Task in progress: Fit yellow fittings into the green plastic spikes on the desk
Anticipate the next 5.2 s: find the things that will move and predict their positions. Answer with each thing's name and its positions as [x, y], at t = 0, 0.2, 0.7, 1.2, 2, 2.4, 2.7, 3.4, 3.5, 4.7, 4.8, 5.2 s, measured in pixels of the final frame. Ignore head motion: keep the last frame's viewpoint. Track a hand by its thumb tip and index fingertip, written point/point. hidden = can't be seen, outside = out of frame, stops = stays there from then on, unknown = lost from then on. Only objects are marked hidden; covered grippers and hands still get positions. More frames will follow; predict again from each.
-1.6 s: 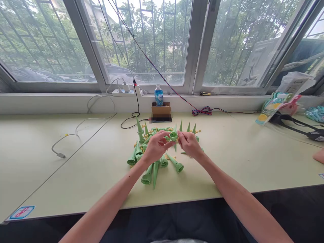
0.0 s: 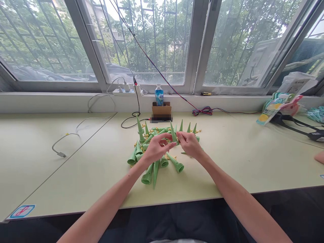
green plastic spike: [174, 135] [174, 135] [174, 136] [172, 137] [172, 136] [172, 136] [173, 136] [173, 136] [173, 136] [171, 138] [171, 138] [169, 142]
left hand: [178, 144]/[175, 140] [177, 144]/[175, 138] [176, 141]/[175, 140] [176, 141]/[173, 143] [174, 139]/[173, 146] [173, 142]/[173, 148] [173, 142]/[173, 149] [173, 138]/[170, 148] [173, 138]/[172, 148] [174, 139]/[170, 140] [175, 142]/[170, 142] [171, 144]/[168, 145]
right hand: [177, 133]/[183, 143] [177, 132]/[184, 143] [176, 134]/[183, 145] [176, 135]/[182, 146] [171, 142]/[181, 147] [170, 144]/[181, 148] [170, 145]/[181, 148] [168, 146]/[182, 148] [167, 146]/[182, 148] [182, 129]/[184, 142] stops

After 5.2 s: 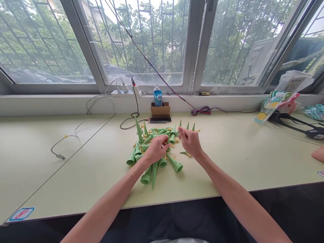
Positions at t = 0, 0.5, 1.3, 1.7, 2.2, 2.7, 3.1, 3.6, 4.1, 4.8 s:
left hand: [170, 144]/[166, 146] [171, 137]/[168, 137] [169, 133]/[169, 137] [169, 134]/[169, 137] [169, 134]/[169, 138] [173, 140]/[169, 140] [172, 143]/[169, 144] [170, 144]/[168, 146] [170, 140]/[168, 143] [168, 137]/[167, 138]
right hand: [179, 128]/[182, 141] [180, 131]/[182, 140] [184, 142]/[182, 144] [186, 144]/[182, 145] [184, 143]/[180, 146] [180, 136]/[176, 137] [178, 134]/[174, 135] [177, 136]/[174, 136] [177, 135]/[176, 138] [175, 137]/[174, 140]

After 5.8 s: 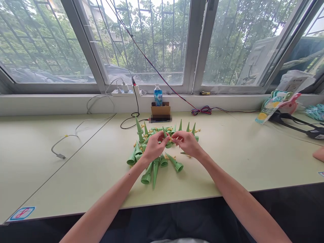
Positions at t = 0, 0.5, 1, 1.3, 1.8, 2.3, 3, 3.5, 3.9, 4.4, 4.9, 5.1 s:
left hand: [171, 137]/[170, 138] [172, 136]/[172, 137] [172, 136]/[171, 137] [172, 136]/[171, 138] [171, 136]/[170, 140] [171, 136]/[169, 140] [170, 135]/[169, 140] [171, 135]/[166, 143] [169, 134]/[167, 140] stops
right hand: [172, 139]/[172, 140] [172, 137]/[174, 143] [171, 139]/[175, 145] [171, 138]/[178, 146] [170, 139]/[178, 147] [171, 141]/[175, 146] [170, 142]/[176, 147] [171, 140]/[179, 148] [172, 137]/[174, 143] [172, 140]/[176, 145] [171, 139]/[177, 145] [171, 141]/[173, 145]

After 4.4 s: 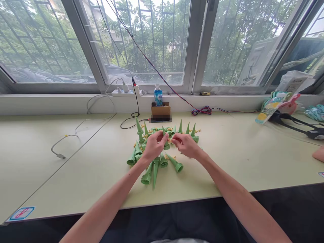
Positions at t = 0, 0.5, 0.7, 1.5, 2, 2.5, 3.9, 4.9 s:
right hand: [172, 140]/[176, 145] [171, 139]/[177, 146] [171, 141]/[173, 145] [171, 140]/[177, 147] [171, 143]/[174, 146] [171, 143]/[175, 147] [170, 144]/[177, 148] [166, 147]/[179, 150]

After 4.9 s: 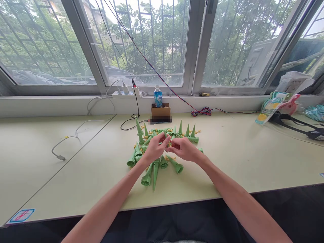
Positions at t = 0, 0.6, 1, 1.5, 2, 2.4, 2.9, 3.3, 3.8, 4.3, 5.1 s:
green plastic spike: [167, 141] [167, 141] [167, 141] [167, 141] [170, 145] [171, 144] [173, 141] [174, 140] [174, 143] [174, 146] [184, 126]
left hand: [172, 138]/[170, 142] [173, 140]/[171, 141] [172, 140]/[171, 141] [172, 137]/[170, 141] [175, 144]/[172, 149] [175, 147]/[171, 149] [175, 147]/[172, 146] [174, 146]/[172, 145] [173, 144]/[172, 146] [173, 144]/[172, 148] [173, 144]/[173, 148]
right hand: [167, 149]/[179, 151] [168, 148]/[180, 150] [169, 148]/[179, 150] [168, 144]/[178, 150] [170, 140]/[174, 143] [171, 140]/[176, 145] [174, 138]/[176, 142] [175, 136]/[176, 139] [174, 137]/[175, 141] [173, 139]/[173, 143] [186, 118]/[187, 122]

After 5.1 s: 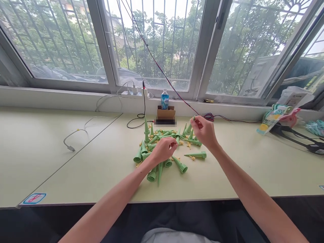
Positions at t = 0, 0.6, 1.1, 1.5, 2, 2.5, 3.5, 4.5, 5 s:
green plastic spike: [189, 128] [200, 124] [199, 124] [195, 123] [194, 124] stops
right hand: [192, 120]/[192, 125] [202, 116]/[203, 120] [201, 115]/[203, 121] [195, 114]/[198, 119] [195, 116]/[198, 120] [195, 116]/[197, 121] [193, 120]/[196, 124] [182, 137]/[179, 136] [183, 139]/[179, 133]

